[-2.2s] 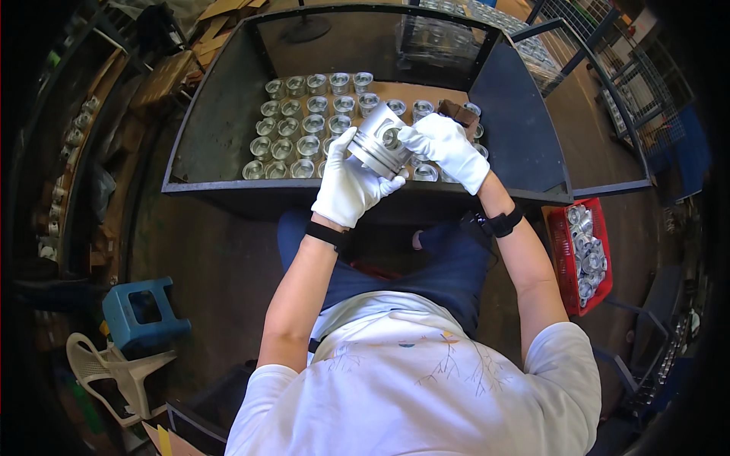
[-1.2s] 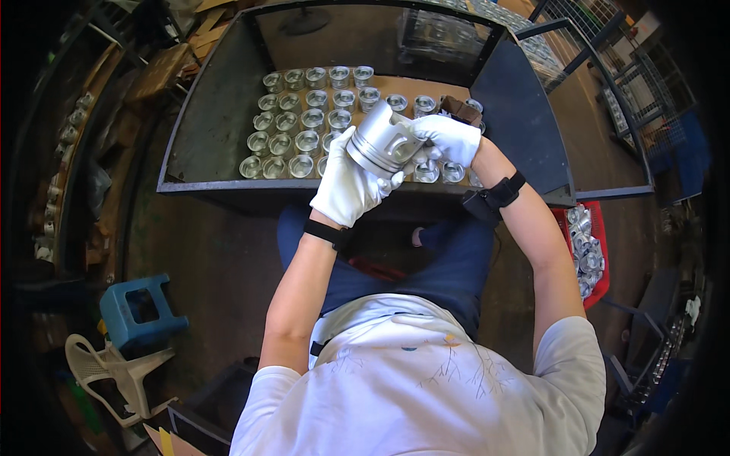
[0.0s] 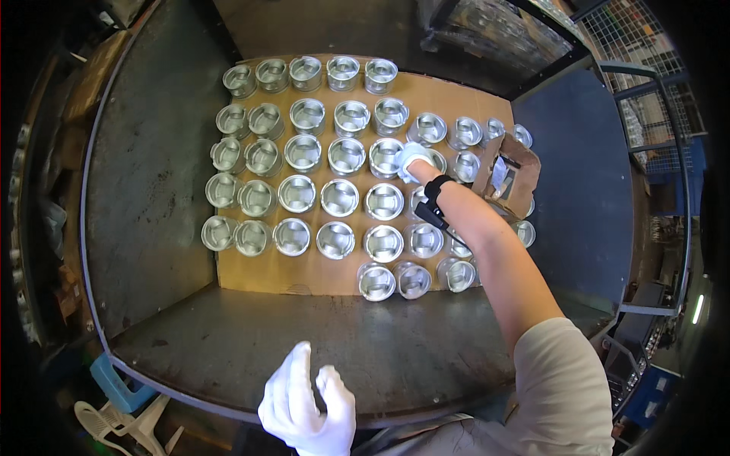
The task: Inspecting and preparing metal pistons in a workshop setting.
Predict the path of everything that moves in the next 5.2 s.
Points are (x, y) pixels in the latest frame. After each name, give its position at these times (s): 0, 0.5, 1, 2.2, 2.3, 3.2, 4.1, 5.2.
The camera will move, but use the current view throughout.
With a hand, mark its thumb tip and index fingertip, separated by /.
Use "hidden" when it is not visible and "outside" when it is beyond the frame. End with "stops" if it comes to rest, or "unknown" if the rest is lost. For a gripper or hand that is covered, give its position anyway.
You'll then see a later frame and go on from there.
silver metal piston: (390, 114) (382, 119) (390, 112) (569, 361) (554, 413) (520, 403) (503, 436) outside
left hand: (309, 377)/(304, 354) (322, 377)/(303, 355) (324, 371)/(304, 350) (495, 387)/(503, 350) (534, 421)/(554, 399) (504, 412)/(507, 362) (488, 449)/(482, 380) (465, 427)/(512, 383)
right hand: (394, 159)/(397, 163) (385, 131)/(386, 127) (402, 109)/(405, 110) (578, 319)/(576, 311) (564, 333)/(564, 317) (521, 341)/(524, 319) (505, 369)/(521, 345) (519, 406)/(523, 389)

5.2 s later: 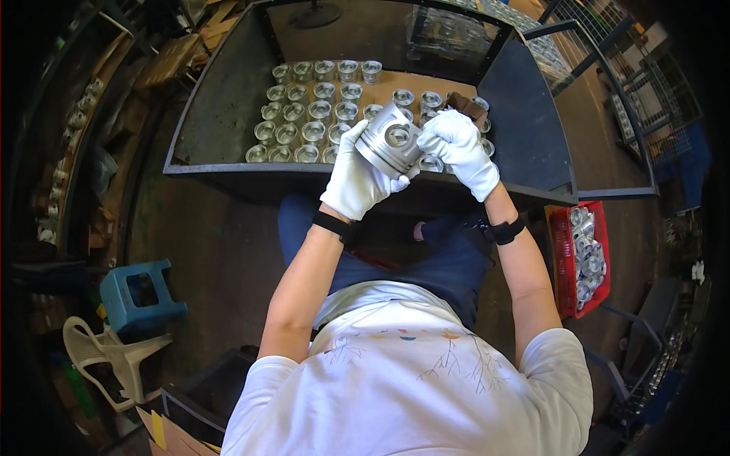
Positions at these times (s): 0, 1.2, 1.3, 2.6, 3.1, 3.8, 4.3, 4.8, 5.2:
silver metal piston: (390, 141) (383, 127) (384, 126) (377, 99) stops
silver metal piston: (371, 71) (371, 71) (371, 71) (371, 71) (373, 72) (386, 65) (437, 70) (422, 158) (411, 163)
left hand: (365, 120)/(405, 125) (350, 111)/(392, 110) (351, 111)/(393, 110) (289, 157)/(284, 152) (291, 172)/(285, 166) (288, 151)/(281, 146) (282, 132)/(285, 127) (400, 132)/(435, 144) (384, 152)/(434, 155)
right hand: (419, 144)/(422, 139) (409, 120)/(404, 130) (411, 123)/(406, 131) (388, 109)/(389, 112) (378, 79)/(380, 76) (400, 58)/(395, 59) (449, 54)/(438, 58) (435, 112)/(420, 115) (431, 137)/(409, 133)

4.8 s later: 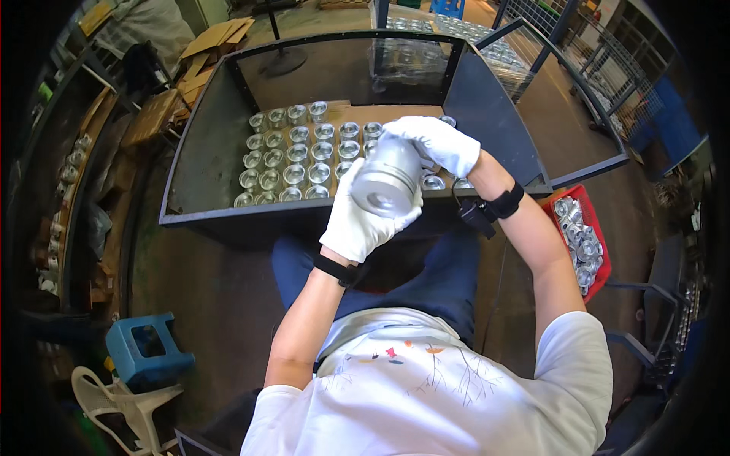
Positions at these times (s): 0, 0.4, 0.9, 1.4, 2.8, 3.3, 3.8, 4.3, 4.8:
silver metal piston: (387, 178) (378, 185) (388, 183) (369, 174) (335, 153) (317, 73) (306, 192) (314, 220) (317, 216)
left hand: (364, 158)/(398, 164) (352, 179)/(396, 173) (361, 176)/(398, 173) (346, 173)/(363, 166) (312, 150)/(349, 149) (241, 187)/(226, 179) (245, 185)/(239, 184) stops
right hand: (392, 136)/(381, 141) (394, 158)/(375, 159) (413, 149)/(392, 150) (386, 153)/(374, 158) (359, 137)/(354, 148) (338, 58)/(341, 66) (317, 197)/(316, 202) (326, 229)/(331, 231) (325, 219)/(327, 206)

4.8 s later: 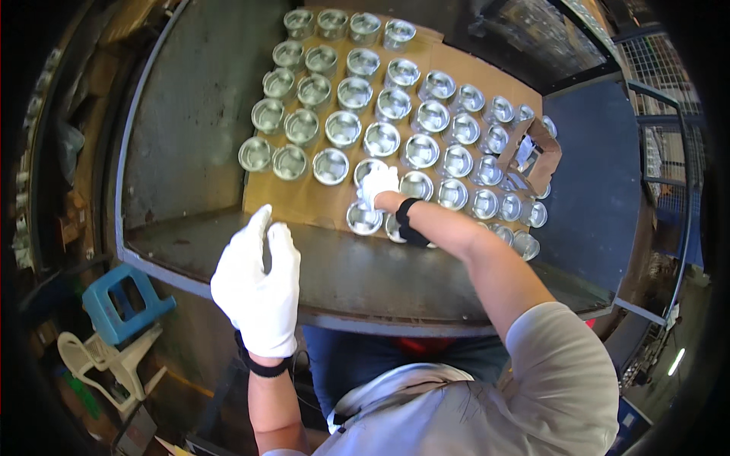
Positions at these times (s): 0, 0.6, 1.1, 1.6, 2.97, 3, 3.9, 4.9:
silver metal piston: (370, 174) (419, 173) (582, 205) (568, 291) (575, 311) (576, 313) (566, 317) (545, 334)
left hand: (269, 232)/(261, 213) (274, 222)/(262, 208) (273, 209)/(264, 188) (557, 291)/(577, 289) (553, 323)/(572, 342) (553, 325)/(573, 345) (541, 303)/(569, 293) (525, 324)/(547, 280)
right hand: (363, 194)/(369, 174) (425, 164)/(414, 160) (605, 186)/(589, 178) (574, 253)/(570, 240) (580, 246)/(562, 242) (578, 248)/(557, 242) (573, 291)/(576, 266) (555, 316)/(561, 281)

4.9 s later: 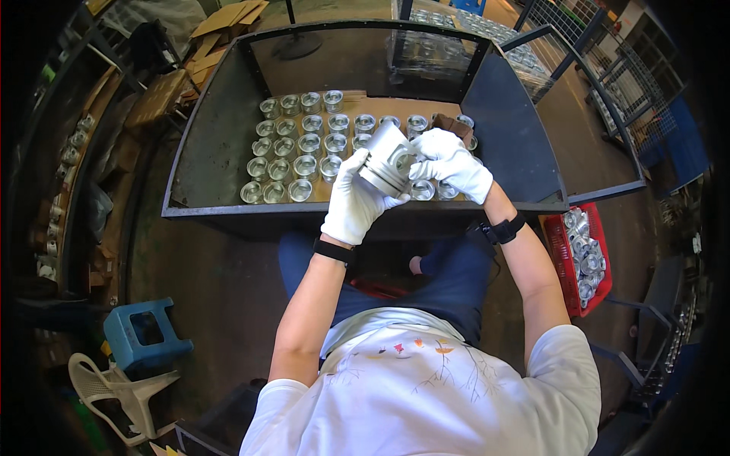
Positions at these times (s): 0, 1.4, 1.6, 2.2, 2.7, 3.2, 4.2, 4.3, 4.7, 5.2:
silver metal piston: (388, 161) (395, 171) (387, 165) (376, 161) (371, 156) (371, 158) (358, 152) (358, 151) (353, 165) (331, 135)
left hand: (361, 155)/(391, 148) (364, 152)/(396, 148) (380, 170)/(372, 148) (390, 189)/(356, 148) (377, 183)/(358, 138) (371, 179)/(357, 136) (332, 140)/(374, 142) (330, 141)/(373, 142) (326, 151)/(366, 149) (291, 151)/(308, 150)
right hand: (421, 170)/(412, 150) (407, 151)/(397, 150) (411, 154)/(401, 153) (406, 165)/(400, 162) (405, 179)/(404, 168) (393, 175)/(398, 168) (412, 120)/(405, 129) (413, 122)/(407, 129) (409, 125)/(400, 128) (346, 126)/(351, 131)

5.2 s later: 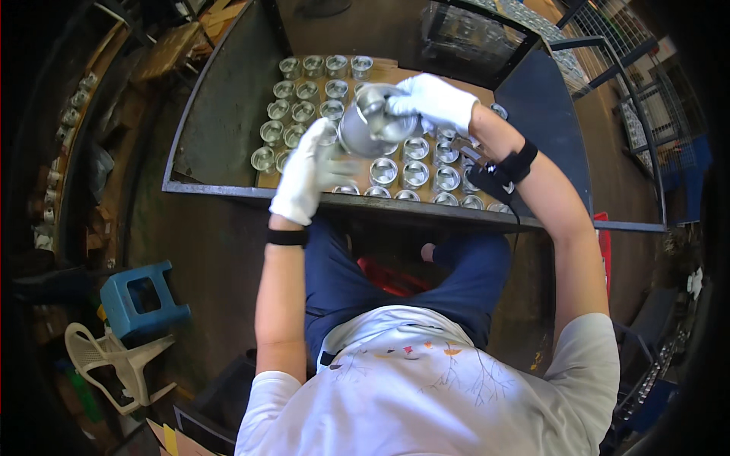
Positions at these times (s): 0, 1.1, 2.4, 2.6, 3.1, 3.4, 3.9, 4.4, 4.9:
silver metal piston: (374, 120) (358, 179) (353, 170) stops
silver metal piston: (353, 140) (353, 140) (424, 79) (470, 86) (462, 166) (444, 151) (453, 162) (461, 166) (452, 159)
left hand: (320, 130)/(340, 129) (286, 169)/(280, 151) (284, 159)/(281, 156) (308, 146)/(306, 139) (454, 124)/(482, 140) (419, 133)/(462, 139) (483, 185)/(491, 161) (441, 152)/(483, 159) (421, 146)/(440, 140)
right hand: (391, 109)/(393, 114) (363, 186)/(366, 184) (445, 63)/(431, 65) (487, 76)/(475, 75) (475, 125)/(461, 130) (477, 115)/(458, 118) (465, 135)/(445, 128) (475, 125)/(457, 129) (481, 127)/(461, 112)

